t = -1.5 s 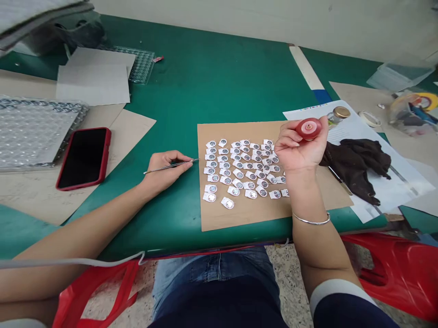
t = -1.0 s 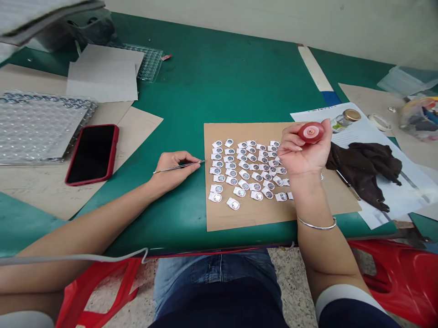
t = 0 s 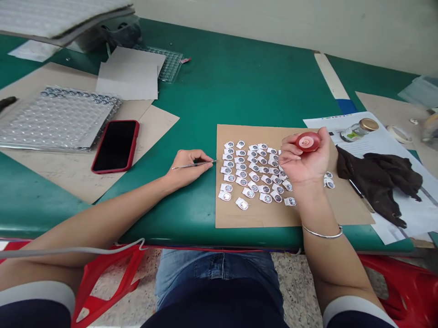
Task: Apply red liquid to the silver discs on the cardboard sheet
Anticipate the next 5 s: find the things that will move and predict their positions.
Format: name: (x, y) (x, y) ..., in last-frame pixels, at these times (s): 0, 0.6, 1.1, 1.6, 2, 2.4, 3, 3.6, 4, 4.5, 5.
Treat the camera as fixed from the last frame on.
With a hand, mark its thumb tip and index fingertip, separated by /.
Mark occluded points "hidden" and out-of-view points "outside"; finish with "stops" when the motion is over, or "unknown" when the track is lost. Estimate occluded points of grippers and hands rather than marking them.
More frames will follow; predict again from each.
red squeeze bottle: (308, 142) (300, 143) (278, 147) (274, 141) (266, 136) (265, 137) (252, 146) (245, 152) stops
metal tweezers: (194, 165) (193, 166) (202, 184) (204, 187) (203, 187) (206, 188) (210, 203) (213, 209) stops
left hand: (213, 163)/(213, 162) (214, 163)/(213, 162) (219, 179)/(222, 178) (219, 181)/(224, 178) (219, 180)/(225, 175) (220, 181)/(225, 178) (224, 183)/(218, 189) (225, 184)/(221, 189) stops
right hand: (327, 125)/(307, 140) (329, 121)/(294, 144) (300, 126)/(276, 145) (288, 120)/(270, 135) (274, 118)/(264, 131) (273, 123)/(260, 134) (247, 138)/(246, 143) (233, 151)/(239, 150) stops

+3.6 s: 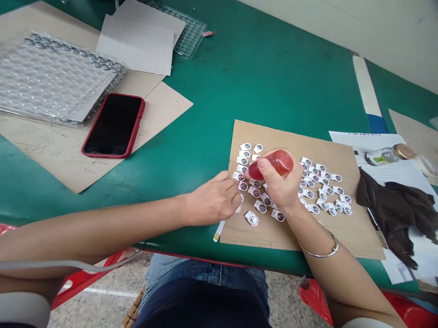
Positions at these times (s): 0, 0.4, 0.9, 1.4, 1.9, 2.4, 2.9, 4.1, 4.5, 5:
red squeeze bottle: (272, 164) (271, 165) (271, 165) (272, 164) (274, 163) (276, 163) (275, 164) (285, 181) stops
metal tweezers: (222, 223) (223, 223) (223, 224) (222, 225) (222, 223) (221, 219) (221, 218) (215, 187) stops
left hand: (240, 196)/(233, 199) (240, 196)/(234, 198) (240, 196)/(234, 199) (240, 195)/(233, 199) (239, 194)/(233, 198) (239, 193)/(231, 198) (239, 192)/(228, 200) (235, 184)/(236, 187) stops
right hand: (258, 161)/(262, 159) (257, 162)/(262, 159) (257, 162)/(262, 159) (259, 161)/(262, 158) (259, 159)/(264, 158) (258, 160)/(267, 158) (256, 162)/(268, 159) (268, 179)/(274, 171) (266, 179)/(273, 171) (264, 179)/(271, 173)

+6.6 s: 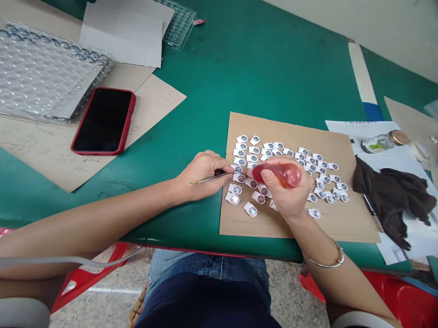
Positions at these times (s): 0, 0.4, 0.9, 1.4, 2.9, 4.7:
red squeeze bottle: (276, 174) (276, 175) (274, 175) (272, 175) (328, 157) hidden
metal tweezers: (211, 179) (209, 174) (209, 170) (210, 169) (196, 146) (247, 105)
left hand: (231, 175)/(232, 178) (229, 174)/(233, 175) (230, 172)/(232, 173) (231, 172)/(232, 173) (223, 148)/(222, 146) (254, 112)/(255, 112)
right hand: (261, 172)/(266, 165) (260, 173)/(266, 165) (259, 173)/(264, 166) (257, 172)/(262, 165) (350, 150)/(323, 148) unknown

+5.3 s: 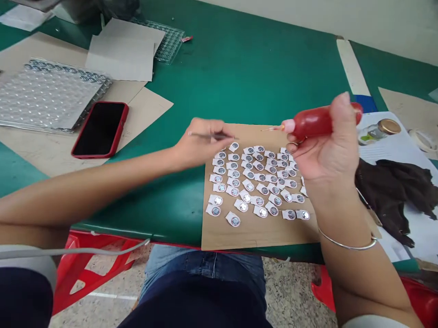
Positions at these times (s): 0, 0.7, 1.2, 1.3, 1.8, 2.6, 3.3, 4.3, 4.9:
red squeeze bottle: (320, 121) (254, 146) (244, 151) (243, 152) (238, 155) (240, 154) (241, 153) (245, 155) (248, 157)
metal tweezers: (212, 136) (189, 196) (191, 205) (192, 210) (194, 216) (194, 215) (193, 215) (190, 209) (191, 194)
left hand: (233, 139)/(234, 137) (211, 183)/(217, 179) (212, 185)/(209, 189) (212, 186)/(209, 190) (212, 189)/(210, 192) (213, 188)/(209, 192) (213, 188)/(208, 192) (212, 185)/(208, 191) (210, 182)/(209, 185)
right hand: (348, 95)/(310, 118) (247, 137)/(249, 141) (233, 147)/(240, 145) (229, 151)/(237, 147) (225, 155)/(233, 149) (226, 154)/(235, 149) (227, 152)/(235, 149) (229, 155)/(238, 148) (231, 157)/(241, 151)

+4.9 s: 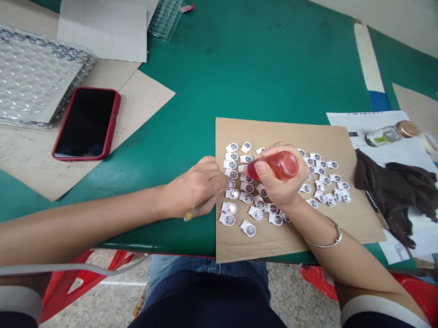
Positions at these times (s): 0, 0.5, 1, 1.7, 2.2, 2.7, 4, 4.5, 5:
red squeeze bottle: (274, 166) (274, 165) (272, 166) (269, 170) (270, 172) (267, 173) (264, 173) (283, 167) (398, 123)
metal tweezers: (204, 204) (203, 197) (203, 197) (201, 182) (200, 176) (199, 170) (199, 160) (199, 160) (198, 142)
left hand: (225, 190)/(223, 193) (224, 189)/(225, 190) (224, 189)/(226, 189) (223, 180)/(225, 185) (223, 179)/(224, 181) (223, 177)/(225, 178) (225, 174)/(224, 174) (226, 175)/(225, 172) (238, 155)/(233, 153)
right hand: (254, 165)/(264, 157) (255, 163)/(264, 158) (252, 165)/(262, 159) (251, 170)/(260, 162) (250, 171)/(259, 163) (249, 172)/(258, 164) (246, 173)/(256, 163) (276, 163)/(278, 155) outside/(389, 111)

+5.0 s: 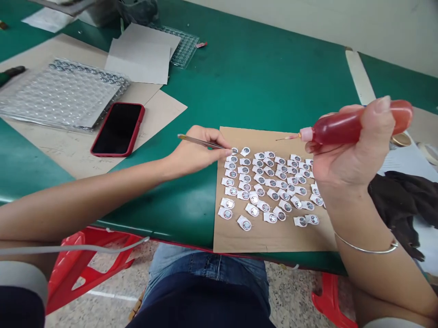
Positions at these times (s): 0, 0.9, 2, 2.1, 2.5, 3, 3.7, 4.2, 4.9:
red squeeze bottle: (352, 125) (294, 151) (273, 159) (273, 159) (272, 160) (273, 161) (275, 159) stops
metal tweezers: (203, 142) (227, 202) (229, 223) (229, 223) (229, 223) (228, 222) (228, 219) (228, 218) (227, 192)
left hand: (234, 154)/(230, 152) (240, 190)/(238, 195) (247, 195)/(239, 199) (247, 195)/(239, 199) (247, 195)/(240, 198) (248, 195)/(240, 198) (247, 194)/(240, 198) (248, 196)/(241, 198) (243, 186)/(244, 190)
right hand: (375, 104)/(346, 117) (293, 141)/(292, 138) (256, 159)/(265, 154) (255, 160)/(264, 155) (254, 161)/(263, 155) (255, 161)/(265, 155) (258, 158)/(269, 153) (257, 160)/(269, 156) (258, 166)/(268, 155)

